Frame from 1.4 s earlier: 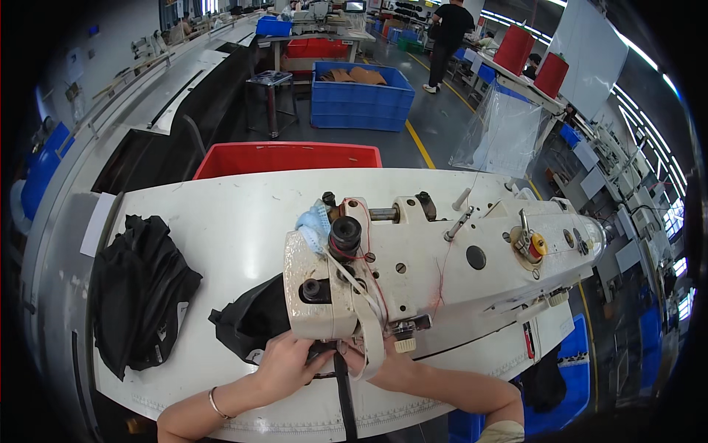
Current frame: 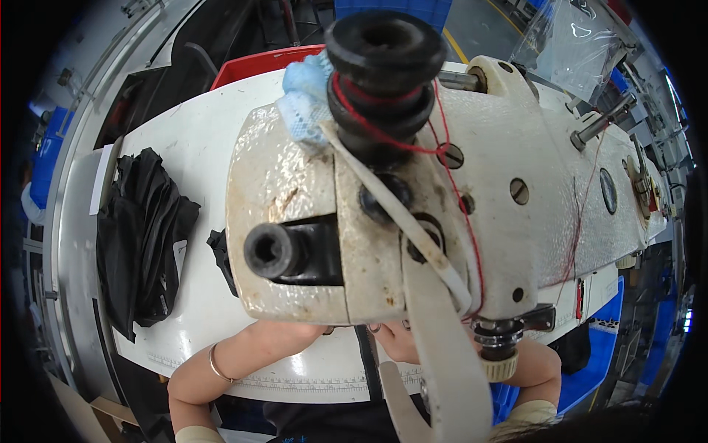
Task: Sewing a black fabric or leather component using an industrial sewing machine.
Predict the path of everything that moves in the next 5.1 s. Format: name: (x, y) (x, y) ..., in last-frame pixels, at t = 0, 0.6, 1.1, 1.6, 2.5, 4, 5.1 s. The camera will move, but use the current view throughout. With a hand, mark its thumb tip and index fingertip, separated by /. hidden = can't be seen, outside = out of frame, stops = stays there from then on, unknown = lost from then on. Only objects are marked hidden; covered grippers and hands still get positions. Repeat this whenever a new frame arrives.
black fabric piece: (220, 250) (217, 250) (221, 255) (226, 265) (242, 250) (260, 321) (301, 326)
left hand: (325, 312)/(345, 298) (324, 315)/(344, 302) (324, 314)/(346, 302) (330, 322)/(346, 307) (329, 305)/(347, 282) (339, 344)/(352, 324) (324, 393)/(324, 384)
right hand: (372, 327)/(356, 309) (375, 332)/(369, 312) (385, 327)/(376, 310) (382, 321)/(370, 303) (392, 301)/(398, 303) (394, 352)/(383, 343) (367, 420)/(355, 380)

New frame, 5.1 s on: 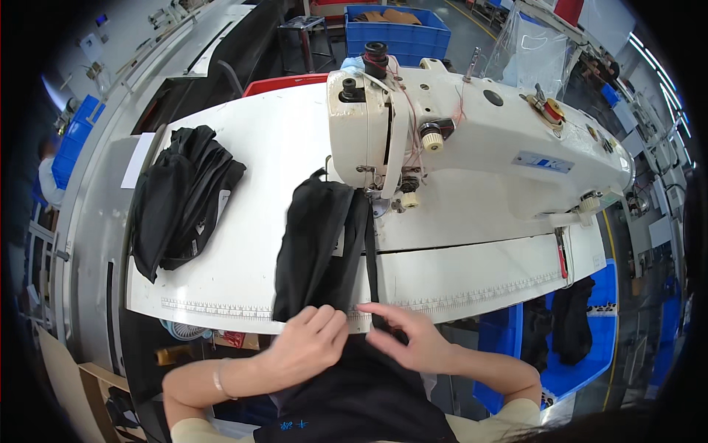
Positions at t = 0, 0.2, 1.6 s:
left hand: (333, 320)/(334, 309) (338, 344)/(347, 325) (341, 338)/(358, 317)
right hand: (371, 347)/(361, 304) (371, 376)/(368, 311) (386, 356)/(378, 336)

